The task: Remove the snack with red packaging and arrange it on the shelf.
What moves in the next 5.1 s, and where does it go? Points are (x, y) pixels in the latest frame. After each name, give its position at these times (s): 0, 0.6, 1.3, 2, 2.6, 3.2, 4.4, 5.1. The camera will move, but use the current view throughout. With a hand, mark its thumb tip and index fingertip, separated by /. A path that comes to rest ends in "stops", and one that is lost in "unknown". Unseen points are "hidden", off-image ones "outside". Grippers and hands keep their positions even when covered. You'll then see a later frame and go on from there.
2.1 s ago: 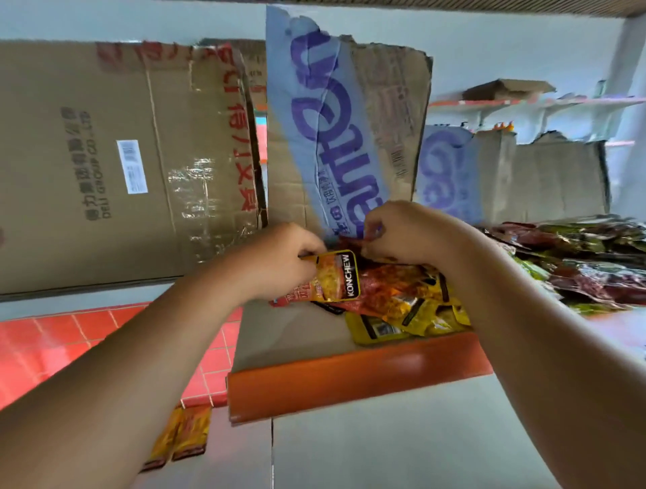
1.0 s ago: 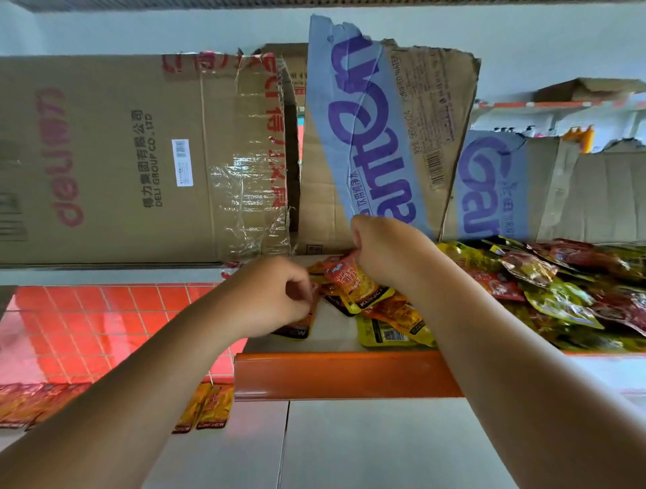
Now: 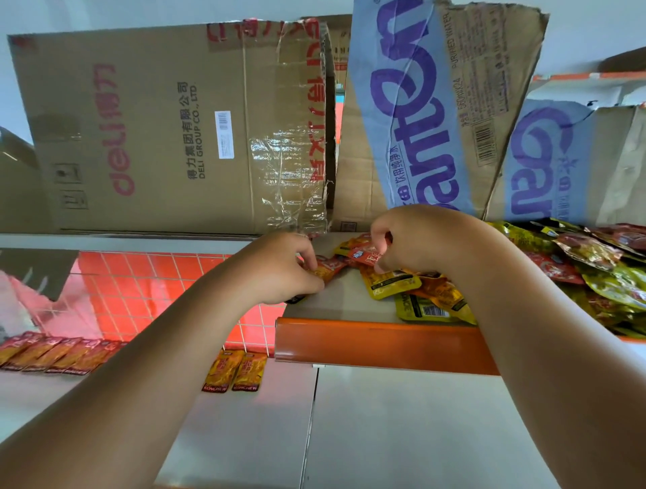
red Konchew snack packet: (320, 274) (215, 253) outside outside outside outside outside outside
red Konchew snack packet: (371, 256) (282, 221) outside outside (22, 356) (4, 356) (9, 346) (11, 348)
left hand: (322, 284)/(316, 271) (250, 274)/(239, 259) outside outside outside (21, 355)/(22, 346) (20, 367)/(28, 356) (21, 365)/(30, 353)
right hand: (373, 266)/(379, 253) (310, 239)/(319, 217) outside outside/(15, 347) (22, 366)/(48, 357) (20, 365)/(46, 359) (25, 351)/(60, 341) (25, 369)/(58, 343)

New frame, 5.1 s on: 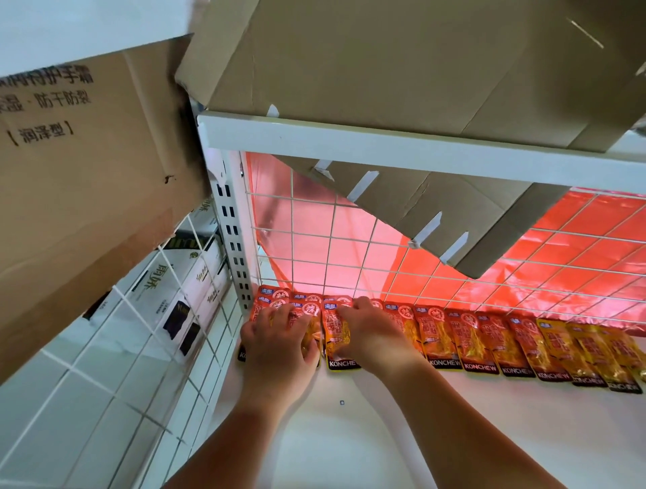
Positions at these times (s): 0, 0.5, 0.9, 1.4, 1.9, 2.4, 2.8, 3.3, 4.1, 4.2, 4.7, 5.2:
left hand: (310, 343)/(304, 323) (308, 343)/(305, 325) (309, 345)/(305, 325) (318, 334)/(314, 311) (538, 365)/(539, 327) unknown
right hand: (332, 353)/(339, 309) (326, 355)/(338, 313) (325, 355)/(338, 312) (346, 332)/(352, 297) (550, 357)/(546, 316) unknown

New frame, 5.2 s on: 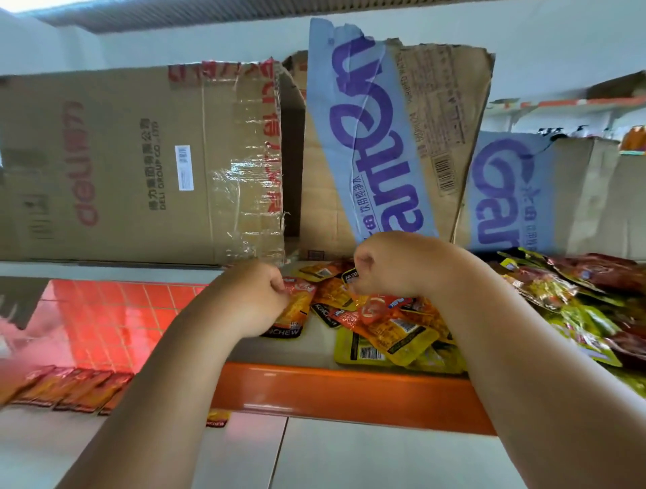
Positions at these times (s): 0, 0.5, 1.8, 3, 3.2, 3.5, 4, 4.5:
red Konchew snack packet: (290, 308) (293, 297) (287, 285) outside outside outside outside (18, 381)
red Konchew snack packet: (345, 292) (346, 292) (343, 294) outside outside outside (12, 370) (51, 374)
left hand: (284, 293)/(286, 305) (297, 316)/(285, 295) (296, 304)/(288, 277) outside outside outside outside (22, 393)/(21, 385)
right hand: (350, 287)/(366, 283) (360, 310)/(341, 282) (354, 311)/(348, 286) outside outside outside (5, 390)/(20, 381) (39, 387)/(50, 384)

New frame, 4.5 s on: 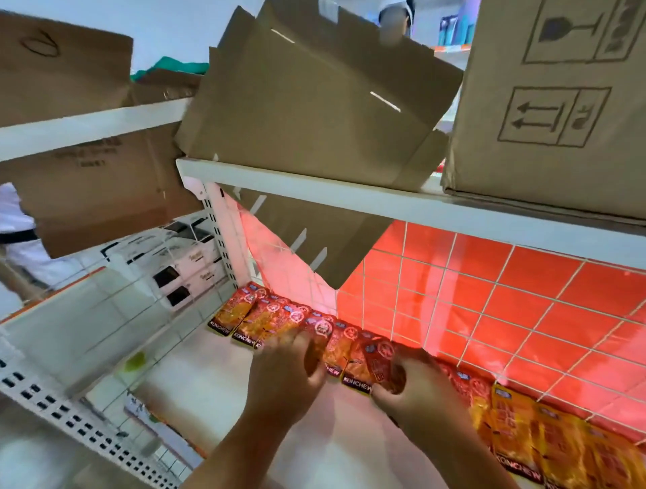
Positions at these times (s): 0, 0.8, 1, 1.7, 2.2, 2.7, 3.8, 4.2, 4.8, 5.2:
red Konchew snack packet: (314, 344) (293, 321) (290, 319) (278, 316) (279, 315) (281, 317) (284, 337) (284, 337) hidden hidden
red Konchew snack packet: (384, 368) (316, 333) (310, 328) (307, 328) (304, 333) (306, 338) (312, 345) (312, 345) hidden hidden
left hand: (324, 363)/(315, 347) (315, 351)/(312, 339) (311, 352)/(313, 334) (309, 351)/(312, 338) (309, 353)/(312, 337) (310, 353)/(314, 337) (315, 352)/(324, 330) (426, 375)/(443, 327) unknown
right hand: (371, 383)/(389, 386) (326, 358)/(344, 360) (320, 348)/(339, 352) (315, 338)/(346, 336) (317, 345)/(338, 323) (312, 364)/(336, 324) (330, 349)/(355, 323) (450, 362)/(488, 325) unknown

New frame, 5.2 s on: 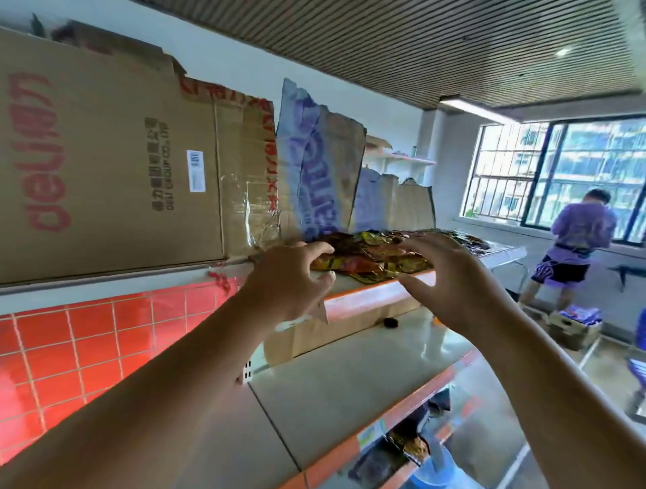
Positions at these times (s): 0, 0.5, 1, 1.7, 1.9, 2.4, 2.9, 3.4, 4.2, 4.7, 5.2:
red Konchew snack packet: hidden hidden (332, 261) (344, 257) (349, 264) (337, 268) (332, 261) (338, 221) (121, 273) outside outside
red Konchew snack packet: hidden hidden (350, 233) (358, 221) (374, 234) (371, 238) (367, 226) (363, 199) (204, 247) outside outside
left hand: (334, 271)/(333, 243) (338, 263)/(340, 246) (330, 261)/(335, 259) (350, 237)/(355, 247) (353, 242)/(359, 245) (357, 258)/(344, 252) (345, 262)/(335, 248) (341, 234)/(339, 216) (145, 293)/(114, 262) outside outside
right hand: (399, 278)/(400, 240) (375, 238)/(372, 215) (351, 235)/(343, 223) (361, 206)/(357, 204) (377, 227)/(376, 229) (369, 243)/(363, 234) (365, 231)/(361, 222) (361, 207)/(361, 197) (199, 263)/(212, 246) outside outside

